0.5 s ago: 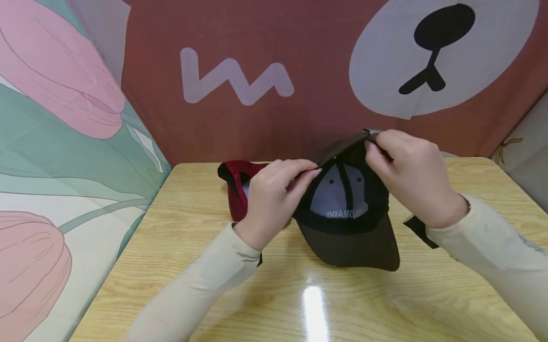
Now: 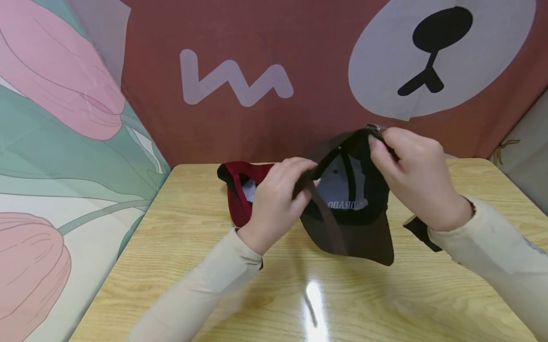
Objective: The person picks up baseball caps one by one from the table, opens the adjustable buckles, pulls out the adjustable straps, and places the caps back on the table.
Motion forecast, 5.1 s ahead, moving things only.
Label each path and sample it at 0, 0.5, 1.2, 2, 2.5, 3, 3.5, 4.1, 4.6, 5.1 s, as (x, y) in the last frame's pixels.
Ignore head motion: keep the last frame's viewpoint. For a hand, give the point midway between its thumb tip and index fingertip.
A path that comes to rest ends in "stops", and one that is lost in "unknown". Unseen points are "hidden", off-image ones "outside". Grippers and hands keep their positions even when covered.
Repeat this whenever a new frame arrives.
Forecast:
dark brown baseball cap: (346, 198) (344, 195) (337, 195) (327, 196) (324, 193) (323, 186) (321, 180) (324, 179) (325, 179) (344, 178)
left hand: (316, 174) (300, 178) (288, 191) (276, 188) (272, 193) (270, 190) (267, 187) (268, 186) (269, 187) (277, 185)
right hand: (387, 152) (395, 153) (399, 153) (370, 167) (369, 169) (375, 177) (369, 206) (355, 226) (357, 231) (382, 233)

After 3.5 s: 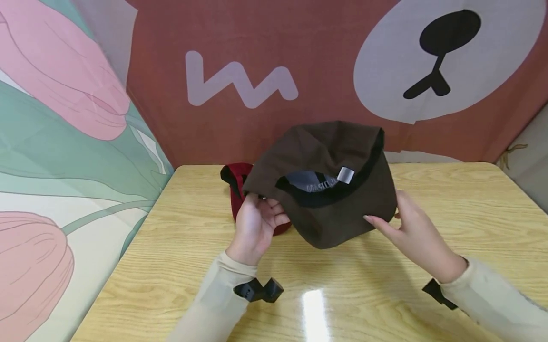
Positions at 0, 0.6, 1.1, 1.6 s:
dark brown baseball cap: (326, 182) (329, 181) (330, 182) (350, 181)
right hand: (375, 210) (360, 229) (362, 235) (388, 237)

